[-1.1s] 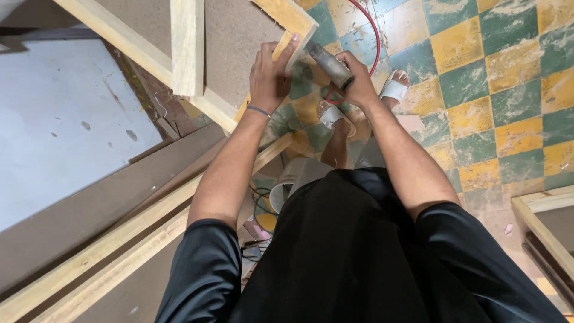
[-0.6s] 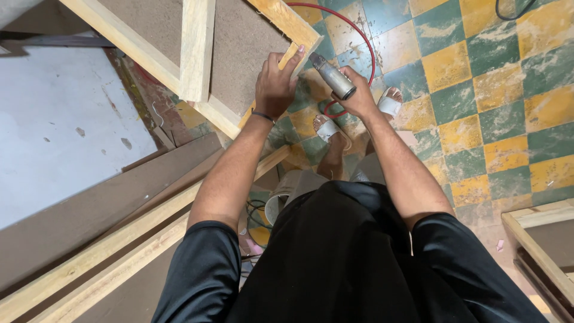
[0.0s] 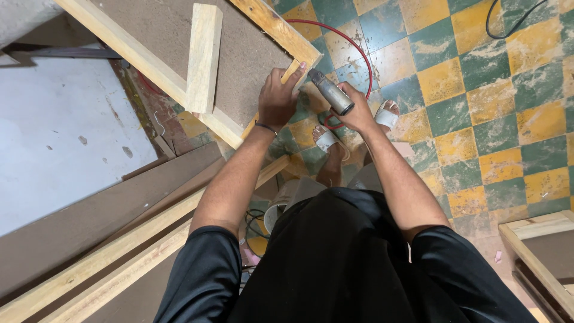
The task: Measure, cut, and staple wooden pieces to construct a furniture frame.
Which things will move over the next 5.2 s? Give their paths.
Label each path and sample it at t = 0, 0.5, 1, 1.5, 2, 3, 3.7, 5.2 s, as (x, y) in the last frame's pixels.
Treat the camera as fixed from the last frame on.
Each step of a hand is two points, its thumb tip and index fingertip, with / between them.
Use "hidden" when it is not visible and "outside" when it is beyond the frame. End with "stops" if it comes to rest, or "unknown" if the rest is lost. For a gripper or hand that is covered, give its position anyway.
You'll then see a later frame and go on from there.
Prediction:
silver pneumatic staple gun: (332, 92) (337, 95) (328, 80) (296, 69) (291, 64) (293, 156) (296, 137) (290, 136)
red air hose: (357, 47) (351, 47) (311, 98) (313, 126) (316, 129) (326, 106) (349, 130) (348, 148)
left hand: (298, 93)/(303, 65) (295, 93)/(287, 63) (294, 59)/(291, 65) (291, 96)/(284, 66) (291, 97)/(283, 66) (267, 128)/(268, 126) (261, 122)/(274, 126) (265, 121)/(272, 122)
right hand: (330, 110)/(335, 93) (337, 109)/(347, 87) (329, 100)/(329, 65) (301, 87)/(293, 52) (295, 83)/(287, 45) (286, 158)/(311, 150) (273, 138)/(307, 143) (257, 139)/(312, 140)

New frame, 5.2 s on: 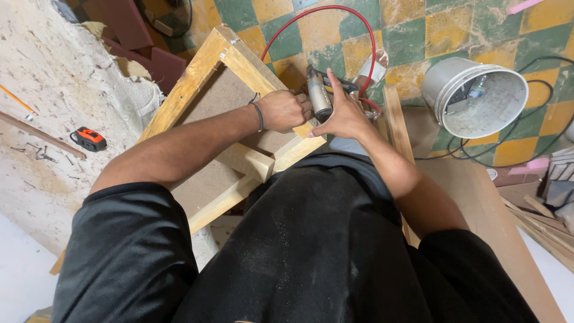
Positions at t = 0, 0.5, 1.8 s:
silver pneumatic staple gun: (318, 94) (352, 103) (340, 109)
red air hose: (352, 12) (367, 18) (391, 20)
right hand: (312, 137)/(333, 66) (357, 116)/(354, 97) (354, 116)/(345, 101)

